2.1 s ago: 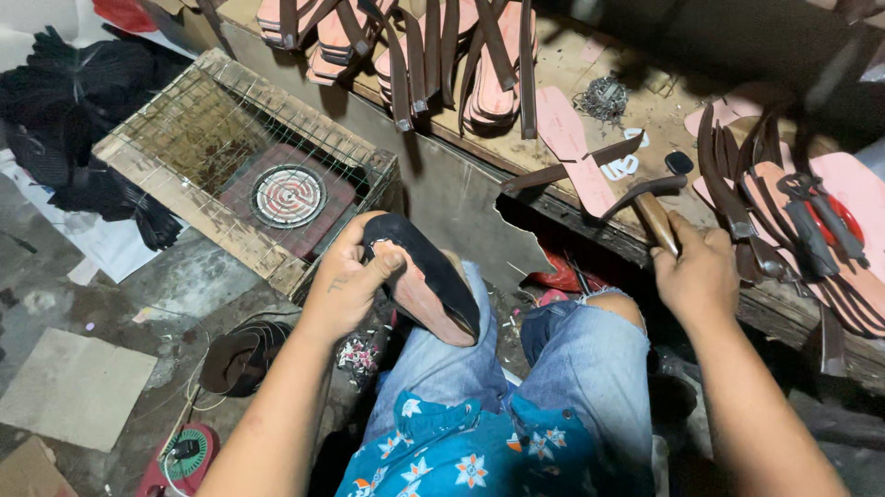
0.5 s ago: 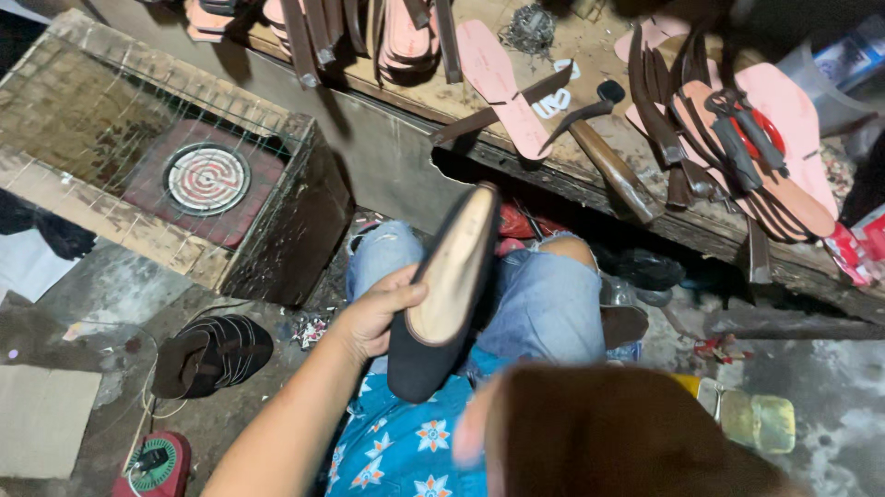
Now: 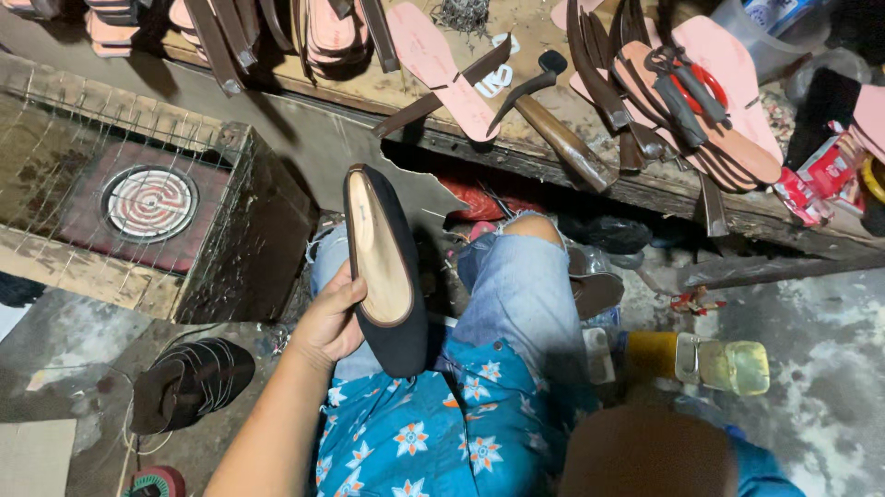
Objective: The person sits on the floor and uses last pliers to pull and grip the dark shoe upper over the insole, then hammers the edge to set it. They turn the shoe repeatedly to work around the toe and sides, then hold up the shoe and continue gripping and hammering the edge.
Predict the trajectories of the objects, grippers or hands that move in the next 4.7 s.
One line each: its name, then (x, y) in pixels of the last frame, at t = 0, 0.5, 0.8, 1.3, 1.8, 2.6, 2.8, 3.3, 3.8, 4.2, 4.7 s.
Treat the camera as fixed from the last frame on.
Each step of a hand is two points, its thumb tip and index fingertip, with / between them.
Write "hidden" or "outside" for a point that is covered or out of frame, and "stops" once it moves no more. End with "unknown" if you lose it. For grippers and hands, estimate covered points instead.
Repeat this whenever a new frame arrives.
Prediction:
black shoe on wooden last: (386, 271) (392, 271) (390, 268) (376, 242) (371, 229) (430, 275) (412, 303) (404, 310) (421, 312) (430, 315) (450, 317)
left hand: (360, 285)/(384, 244) (369, 281)/(388, 247) (369, 278)/(388, 248) (356, 253)/(368, 229) (358, 242)/(365, 214) (393, 325)/(394, 294) (385, 300)/(362, 237) (413, 287)/(388, 195) (446, 315)/(412, 204) (456, 323)/(427, 209) (477, 322)/(464, 216)

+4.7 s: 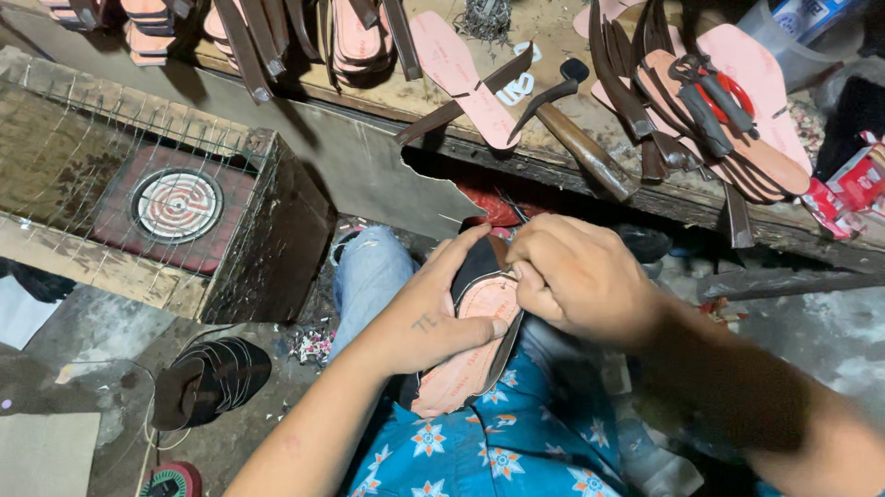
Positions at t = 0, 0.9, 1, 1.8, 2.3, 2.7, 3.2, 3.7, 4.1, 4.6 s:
black shoe on wooden last: (470, 324) (398, 283) (407, 287) (413, 288) (437, 302) (440, 300) (449, 291) (449, 292) (446, 291) (415, 215)
grey-handled lasting pliers: (705, 101) (697, 89) (702, 85) (493, 352) (533, 365) (554, 370) (551, 356) (556, 354) (554, 352) (466, 274)
left hand: (496, 330)/(485, 225) (422, 319)/(374, 218) (432, 326)/(373, 218) (436, 312)/(400, 226) (471, 324)/(452, 247) (477, 332)/(488, 271) (482, 315)/(469, 251) (483, 313)/(474, 253) (472, 320)/(476, 253) (430, 240)/(388, 151)
right hand: (519, 276)/(516, 258) (677, 118)/(723, 82) (686, 113)/(729, 80) (514, 395)/(487, 356) (539, 413)/(520, 342) (560, 419)/(548, 358) (569, 402)/(552, 337) (565, 401)/(554, 330) (553, 388)/(555, 367) (453, 293)/(467, 264)

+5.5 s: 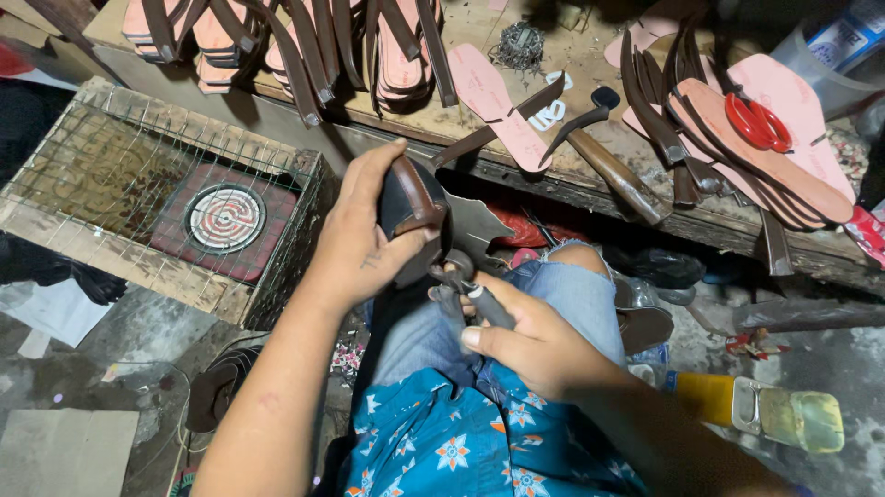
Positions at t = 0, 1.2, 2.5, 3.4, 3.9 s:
black shoe on wooden last: (412, 214) (414, 260) (398, 254) (422, 286) (430, 287)
grey-handled lasting pliers: (467, 297) (488, 320) (454, 308) (483, 327) (491, 327)
left hand: (428, 235)/(399, 144) (424, 298)/(427, 209) (414, 285)/(375, 200) (430, 323)/(441, 241) (431, 322)/(448, 239)
right hand: (473, 331)/(448, 285) (499, 341)/(466, 318) (435, 318)/(435, 291) (490, 360)/(467, 344) (509, 365)/(507, 337)

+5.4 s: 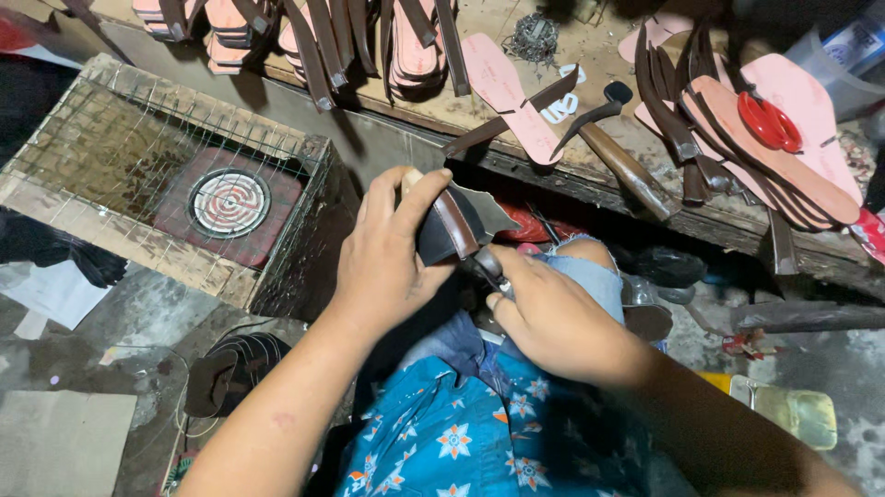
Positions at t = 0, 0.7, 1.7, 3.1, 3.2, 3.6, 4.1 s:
black shoe on wooden last: (445, 225) (478, 233) (440, 232) (430, 275) (425, 275) (446, 316) (370, 251)
grey-handled lasting pliers: (495, 277) (541, 277) (495, 307) (480, 319) (474, 321) (521, 368) (559, 369)
left hand: (451, 256)/(441, 170) (487, 262)/(501, 175) (444, 264)/(445, 180) (447, 299)/(407, 204) (442, 302)/(410, 212) (476, 342)/(445, 274) (375, 237)/(309, 193)
right hand: (491, 305)/(482, 260) (532, 295)/(541, 261) (488, 347)/(466, 318) (456, 342)/(451, 319) (454, 344)/(447, 326) (531, 400)/(509, 357) (560, 401)/(554, 358)

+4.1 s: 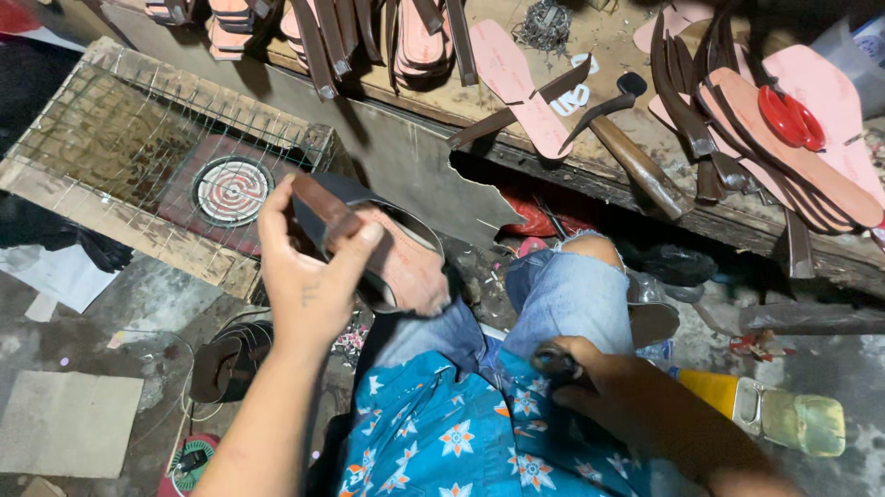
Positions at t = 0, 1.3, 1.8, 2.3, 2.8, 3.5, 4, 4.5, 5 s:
black shoe on wooden last: (371, 246) (481, 325) (486, 330) (480, 322) (462, 314) (492, 328) (433, 280) (494, 266) (491, 268)
grey-handled lasting pliers: (561, 370) (566, 391) stops
left hand: (375, 231)/(309, 185) (498, 263)/(445, 192) (513, 275)/(451, 196) (486, 260)/(490, 207) (453, 272)/(469, 253) (492, 325)/(505, 282) (387, 263)/(396, 246) (442, 301)/(420, 259) (443, 295)/(443, 270)
right hand: (561, 400)/(557, 357) (541, 238)/(534, 223) (541, 242)/(539, 226) (532, 279)/(507, 260) (500, 329)/(505, 305) (546, 257)/(528, 214) (519, 355)/(503, 276) (571, 272)/(575, 236) (553, 402)/(569, 383)

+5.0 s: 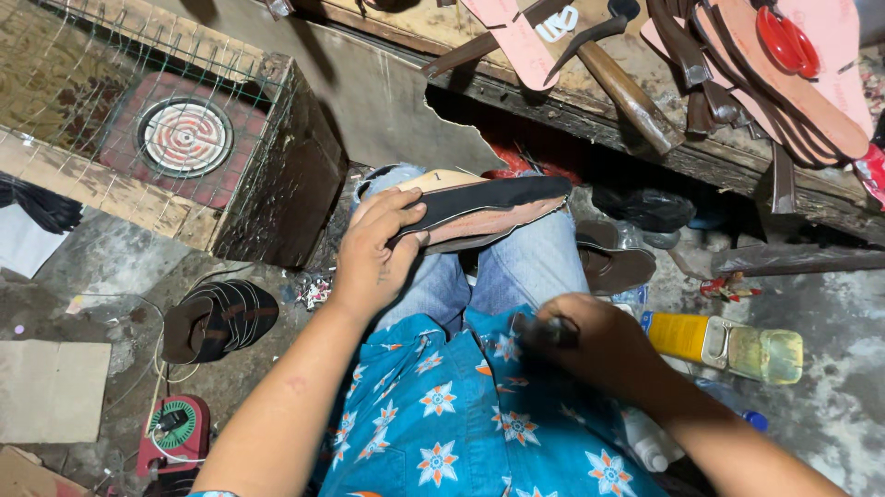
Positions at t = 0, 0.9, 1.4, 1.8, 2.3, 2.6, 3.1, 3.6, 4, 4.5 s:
black shoe on wooden last: (470, 208) (463, 212) (461, 207) (469, 203) (473, 197) (470, 202) (479, 204) (482, 204) (487, 207) (489, 209)
grey-handled lasting pliers: (546, 333) (453, 274) (445, 259) (441, 252) (500, 229) (507, 229) (493, 237) (491, 237) (511, 245) (524, 240)
left hand: (419, 238)/(419, 212) (412, 261)/(420, 230) (406, 256)/(414, 209) (432, 232)/(426, 186) (439, 235)/(432, 185) (444, 242)/(430, 187) (441, 239)/(429, 189) (456, 226)/(454, 180) (477, 229)/(472, 176) (476, 232)/(466, 184)
right hand: (534, 344)/(550, 326) (458, 295)/(470, 277) (457, 281)/(466, 265) (454, 277)/(462, 260) (522, 246)/(524, 236) (526, 252)/(529, 237) (503, 255)/(512, 243) (512, 266)/(512, 249) (535, 265)/(535, 249) (528, 255)/(536, 240)

